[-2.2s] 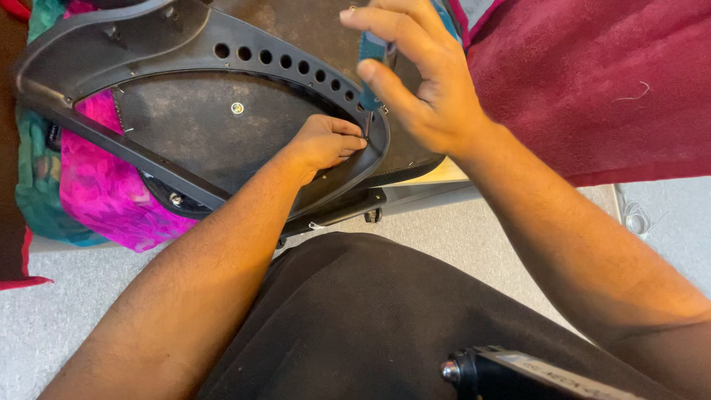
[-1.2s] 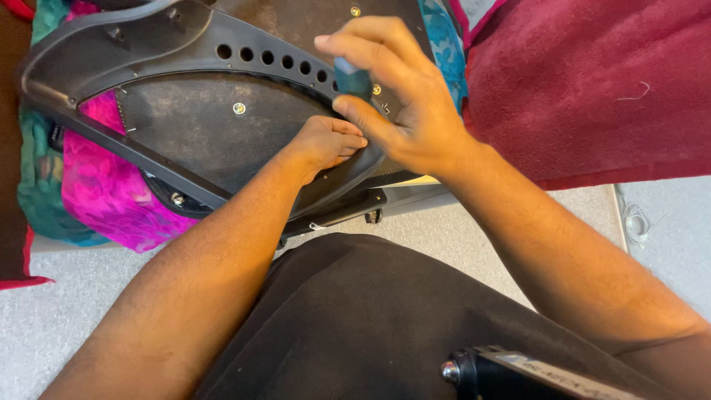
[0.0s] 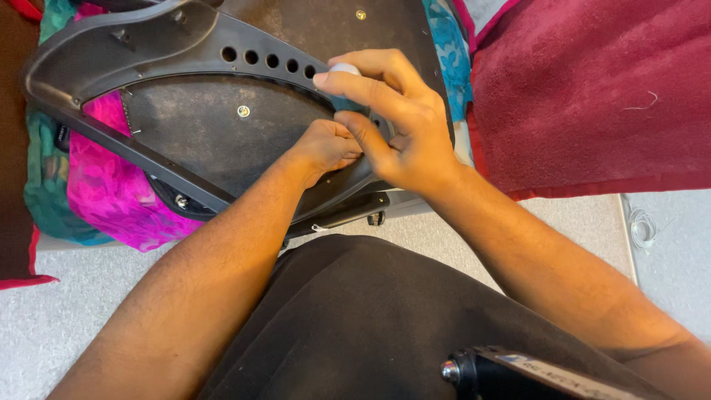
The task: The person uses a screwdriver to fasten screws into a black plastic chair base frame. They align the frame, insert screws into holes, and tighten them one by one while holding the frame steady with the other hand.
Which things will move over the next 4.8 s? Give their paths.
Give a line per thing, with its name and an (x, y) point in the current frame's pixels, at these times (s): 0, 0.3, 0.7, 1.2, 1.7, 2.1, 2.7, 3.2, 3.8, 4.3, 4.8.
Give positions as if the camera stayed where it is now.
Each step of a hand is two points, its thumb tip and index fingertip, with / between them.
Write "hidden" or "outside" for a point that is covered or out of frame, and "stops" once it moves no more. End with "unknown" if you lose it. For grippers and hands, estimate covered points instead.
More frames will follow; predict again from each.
teal and grey screwdriver: (347, 98) (355, 87) (356, 90) (359, 95) (470, 81) (441, 143) (385, 111) (384, 112) (383, 115) (383, 113) (401, 98)
left hand: (367, 142)/(369, 145) (364, 144)/(368, 142) (368, 145)/(370, 143) (369, 144)/(372, 139) (364, 141)/(367, 141) (361, 148)/(360, 142) (355, 147)/(354, 141) (350, 146)/(351, 141) (349, 146)/(352, 140) (341, 143)/(344, 135) (339, 142)/(343, 134)
right hand: (342, 113)/(324, 79) (357, 111)/(340, 68) (336, 110)/(330, 60) (342, 111)/(339, 77) (489, 43)/(535, 1) (412, 120)/(416, 113) (373, 119)/(379, 107) (367, 124)/(379, 97) (373, 132)/(383, 118) (374, 131)/(383, 114) (390, 110)/(393, 102)

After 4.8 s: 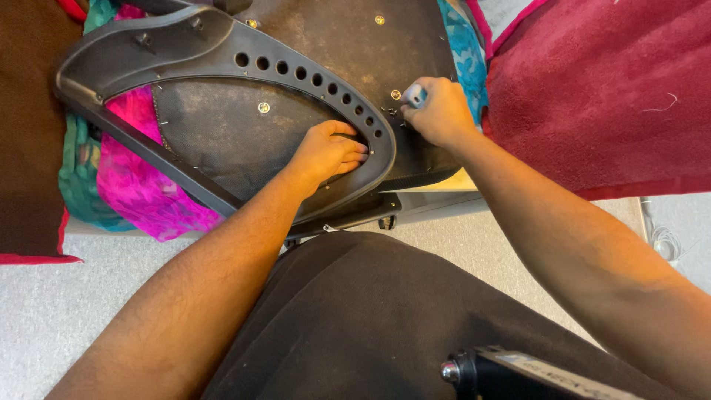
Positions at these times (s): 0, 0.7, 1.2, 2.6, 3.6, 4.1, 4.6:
teal and grey screwdriver: (416, 98) (411, 116) (407, 108) (372, 128) (382, 97) stops
small metal screw: hidden hidden hidden (332, 98) (301, 101) (322, 102) (325, 100)
left hand: (351, 141)/(355, 132) (355, 144)/(356, 135) (354, 142)/(357, 135) (331, 106)/(329, 102) (307, 105)/(307, 112) (317, 106)/(317, 102) (324, 105)/(323, 101)
right hand: (404, 109)/(407, 101) (403, 125)/(403, 112) (397, 117)/(400, 104) (334, 95)/(347, 91) (366, 118)/(375, 99) stops

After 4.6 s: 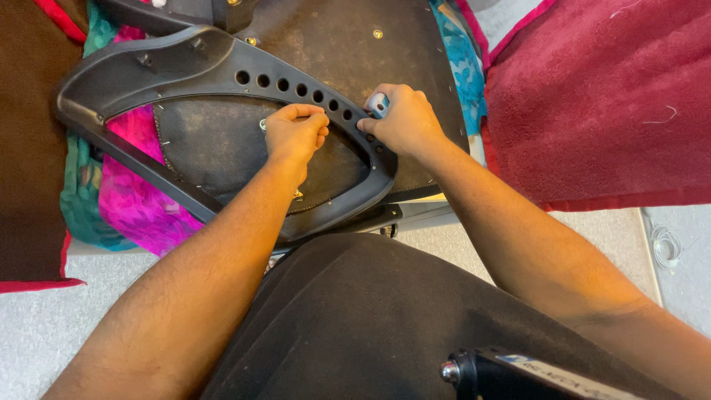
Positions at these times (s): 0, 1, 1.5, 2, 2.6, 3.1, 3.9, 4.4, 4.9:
teal and grey screwdriver: (378, 106) (381, 101) (357, 44) (328, 46) (314, 48) (301, 53) (307, 58) (310, 55) (323, 50)
right hand: (360, 127)/(370, 111) (361, 115)/(371, 98) (359, 14)/(359, 2) (320, 32)/(320, 3) (299, 51)/(299, 5) (296, 60)/(277, 4) (316, 56)/(278, 10) (317, 55)/(292, 12) (303, 52)/(287, 4)

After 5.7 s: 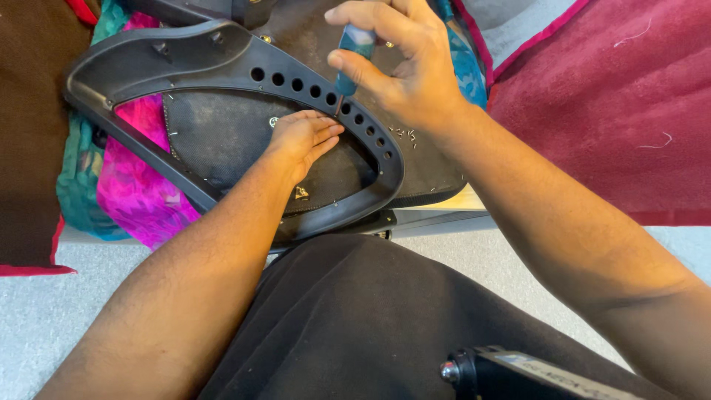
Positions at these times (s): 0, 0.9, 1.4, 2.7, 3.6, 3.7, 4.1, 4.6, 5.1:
teal and grey screwdriver: (352, 62) (338, 61) (339, 66) (300, 83) (304, 81) (305, 80) (300, 78) (313, 82) (330, 68)
right hand: (342, 59)/(338, 16) (323, 73)/(320, 27) (351, 75)/(328, 25) (305, 101)/(281, 62) (319, 99)/(279, 59) (310, 99)/(277, 62) (317, 111)/(278, 84) (327, 105)/(288, 61) (339, 89)/(310, 33)

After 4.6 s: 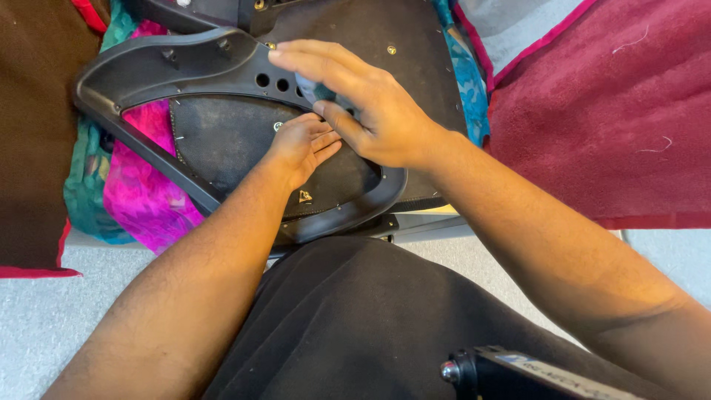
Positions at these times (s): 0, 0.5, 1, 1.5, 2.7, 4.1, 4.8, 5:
teal and grey screwdriver: (314, 89) (331, 76) (387, 38) (426, 117) (399, 189) (403, 188) (444, 148) (431, 142)
black plastic chair frame with holes: (247, 80) (247, 77) (243, 78) (254, 90) (380, 120) (362, 125) (366, 132) (354, 128)
left hand: (321, 126)/(333, 119) (323, 126)/(331, 116) (319, 125)/(327, 113) (321, 98)/(324, 111) (339, 186)/(337, 174) (336, 143)/(339, 149) (337, 151)/(341, 157) (327, 149)/(331, 156)
right hand: (328, 111)/(290, 69) (340, 95)/(312, 42) (393, 24)/outside (400, 124)/(411, 94) (365, 183)/(370, 178) (379, 172)/(375, 161) (425, 151)/(439, 147) (420, 149)/(433, 148)

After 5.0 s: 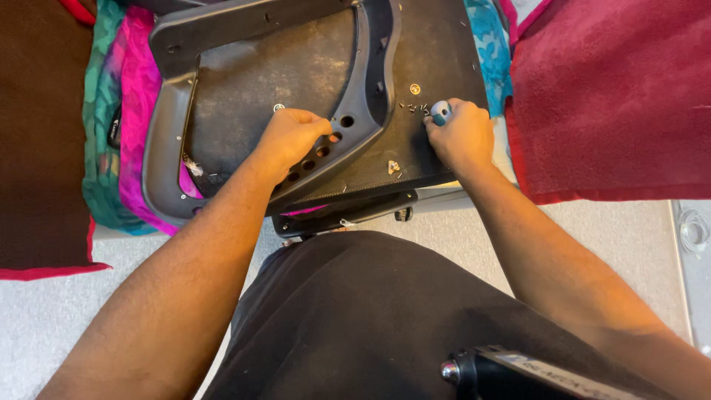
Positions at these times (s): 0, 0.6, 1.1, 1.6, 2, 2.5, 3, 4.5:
teal and grey screwdriver: (441, 114) (422, 133) (370, 134) (376, 129) (416, 126) (413, 127) (412, 126) (368, 44)
black plastic chair frame with holes: (353, 107) (351, 109) (351, 109) (351, 109) (347, 118) stops
small metal screw: hidden hidden (339, 134) (332, 130) (329, 129) (330, 126) (327, 127) (323, 133)
left hand: (329, 130)/(335, 137) (316, 110)/(314, 108) (331, 134)/(339, 136) (330, 126)/(335, 130) (326, 127)/(328, 123) (328, 126)/(327, 124) (323, 127)/(321, 124) (319, 138)/(323, 136)
right hand: (429, 122)/(444, 120) (388, 124)/(389, 126) (343, 138)/(347, 134) (340, 134)/(356, 128) (382, 115)/(391, 116) (378, 119)/(385, 119) (377, 119)/(384, 119) (376, 16)/outside

